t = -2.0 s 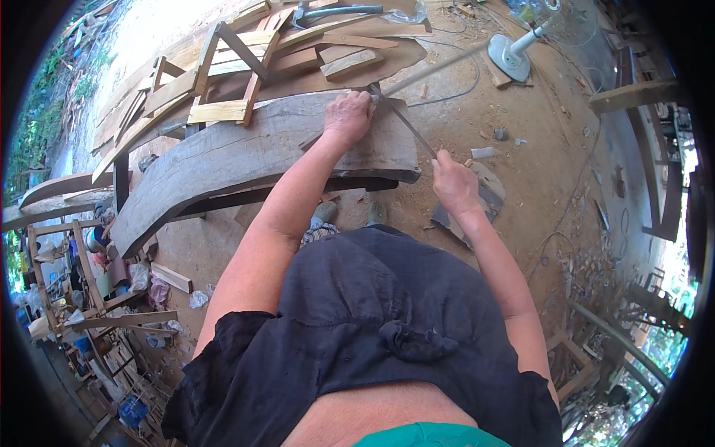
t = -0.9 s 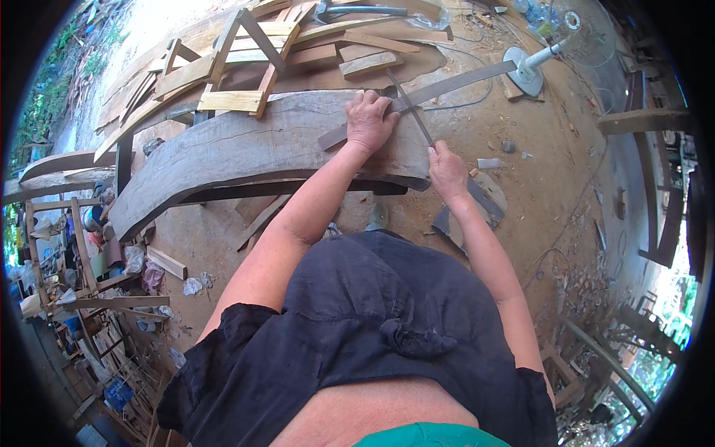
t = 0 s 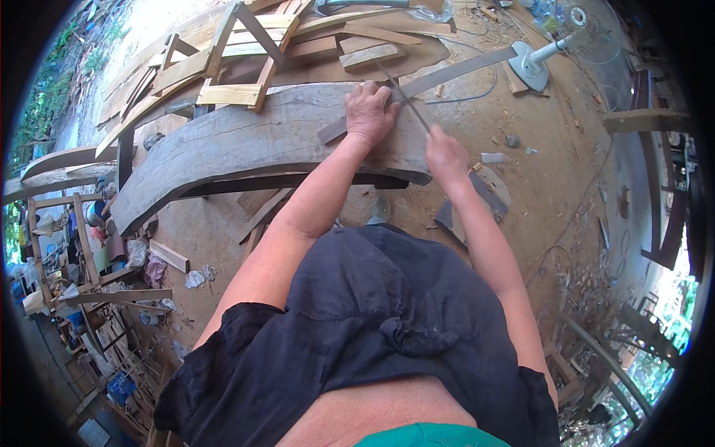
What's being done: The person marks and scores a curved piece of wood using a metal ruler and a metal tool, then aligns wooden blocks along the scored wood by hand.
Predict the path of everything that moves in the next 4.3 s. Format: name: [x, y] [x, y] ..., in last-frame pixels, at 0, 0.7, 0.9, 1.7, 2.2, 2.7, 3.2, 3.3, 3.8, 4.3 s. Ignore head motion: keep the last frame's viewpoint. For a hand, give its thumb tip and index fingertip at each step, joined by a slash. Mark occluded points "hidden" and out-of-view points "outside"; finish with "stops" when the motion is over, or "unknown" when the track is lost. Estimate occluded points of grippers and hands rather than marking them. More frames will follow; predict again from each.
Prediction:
narrow hand saw with wooden handle: [410, 104] [419, 119] [409, 97] [411, 102] [412, 103] [408, 95] [410, 100] [423, 122] stops
right hand: [431, 139]/[436, 142] [440, 152]/[441, 152] [432, 133]/[432, 131] [430, 133]/[432, 136] [430, 137]/[433, 140] [429, 129]/[430, 130] [431, 135]/[433, 136] [443, 156]/[444, 157] stops

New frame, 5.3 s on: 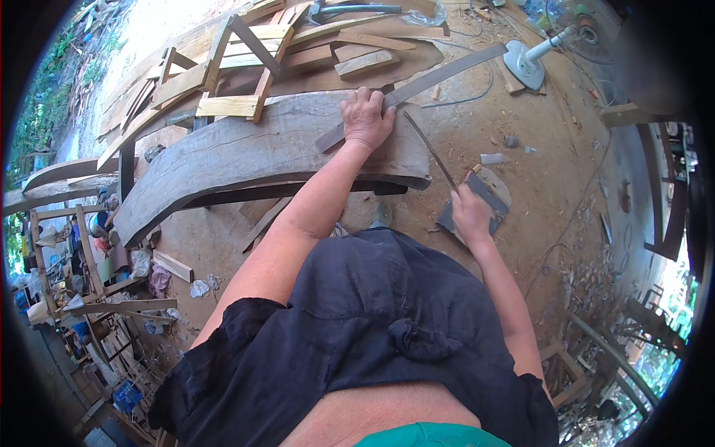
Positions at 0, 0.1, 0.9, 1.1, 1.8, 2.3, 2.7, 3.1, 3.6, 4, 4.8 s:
narrow hand saw with wooden handle: [437, 158] [456, 162] [466, 154] [440, 120] [355, 25] [330, 19] [330, 25] stops
long dark wooden strip: [408, 91] [407, 89] [349, 150] [343, 169] [310, 147] [285, 152] [281, 169] [309, 196] [353, 177] [381, 88] [351, 9]
short dark wooden strip: hidden hidden hidden hidden hidden hidden hidden hidden [250, 265] [219, 210] [249, 221]
left hand: [392, 112]/[381, 98] [391, 111]/[381, 98] [307, 201]/[298, 192] [303, 223]/[294, 210] [282, 226]/[281, 221] [273, 230]/[272, 225] [269, 201]/[266, 194] [244, 254]/[244, 244] [246, 279]/[250, 281] [217, 236]/[227, 236] [262, 251]/[255, 243]
right hand: [456, 191]/[460, 193] [468, 201]/[472, 204] [469, 188]/[464, 194] [448, 154]/[448, 156] [358, 38]/[360, 36] [356, 28]/[355, 13] [377, 95]/[337, 67] [379, 163]/[392, 149] [405, 198]/[423, 194] [417, 113]/[416, 105] [371, 16]/[371, 5]

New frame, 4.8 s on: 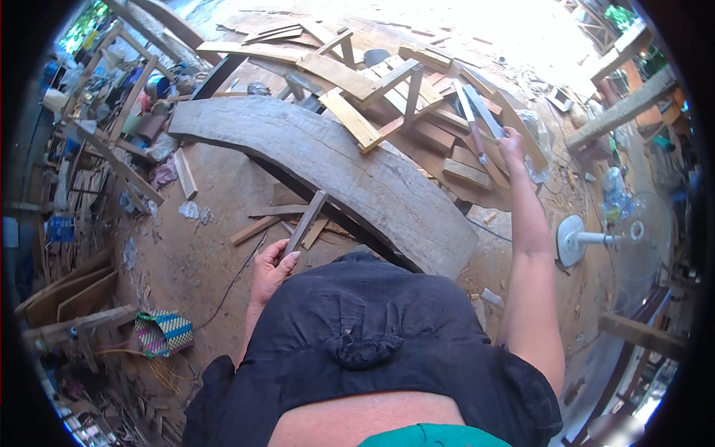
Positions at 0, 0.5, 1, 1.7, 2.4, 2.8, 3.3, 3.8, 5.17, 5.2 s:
long dark wooden strip: [489, 121] [483, 128] [483, 128] [483, 128] [483, 128] [483, 128] [483, 128] [482, 121] [404, 212] [403, 211]
short dark wooden strip: [304, 225] [350, 215] [379, 231] [424, 205] [422, 206] [421, 208] [498, 158] [503, 143] [421, 207] [413, 203]
light wooden slatted frame with legs: [378, 101] [378, 101] [378, 101] [378, 101] [377, 92] [319, 82] [316, 85] stops
left hand: [297, 255]/[295, 243] [337, 231]/[331, 211] [369, 207]/[371, 200] [344, 87]/[354, 96] [351, 60]/[356, 70] [284, 60]/[290, 66] [282, 65]/[289, 74] [251, 84]/[266, 94] [349, 191]/[352, 175] [349, 191]/[352, 175]
right hand: [497, 137]/[504, 126] [390, 229]/[375, 191] [382, 251]/[390, 225] [421, 225]/[428, 219] [416, 223]/[427, 219] [415, 227]/[424, 223] [488, 177]/[496, 177] [500, 157]/[512, 151] [433, 236]/[442, 218] [426, 233]/[434, 215]

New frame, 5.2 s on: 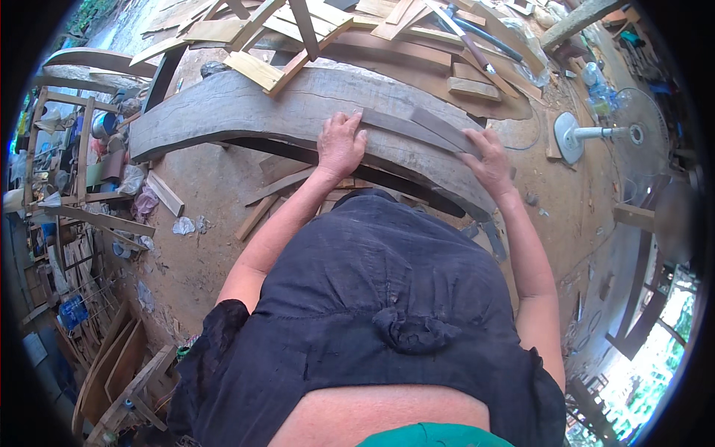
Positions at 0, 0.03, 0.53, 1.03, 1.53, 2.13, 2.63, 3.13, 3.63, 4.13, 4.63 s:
long dark wooden strip: [436, 140] [435, 139] [438, 138] [439, 139] [441, 137] [446, 140] [448, 138] stops
short dark wooden strip: [445, 131] [436, 128] [399, 124] [398, 123] [400, 122] [410, 125] [411, 125] [410, 125] [411, 125] [417, 127] [411, 129]
left hand: [361, 134]/[358, 115] [362, 134]/[358, 116] [361, 129]/[361, 114] [361, 130]/[361, 115] [367, 115]/[362, 110] [367, 112]/[360, 112] [369, 114]/[362, 113] [370, 115]/[363, 114] [370, 115]/[362, 112] [416, 124]/[415, 103] [427, 144]/[432, 125]
right hand: [466, 158]/[470, 137] [458, 156]/[462, 135] [423, 142]/[423, 122] [420, 141]/[422, 121] [420, 140]/[421, 119] [452, 156]/[460, 133] [449, 150]/[455, 130] stops

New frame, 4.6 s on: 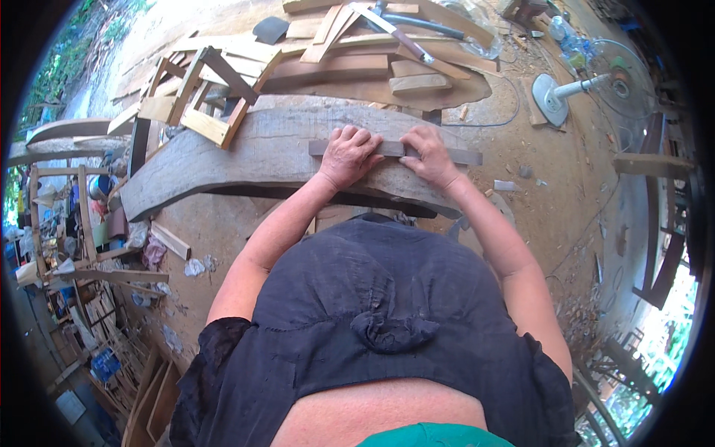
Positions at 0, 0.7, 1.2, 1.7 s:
right hand: [404, 160]/[405, 140] [406, 51]/[404, 27] [413, 40]/[418, 32] [424, 48]/[426, 40]

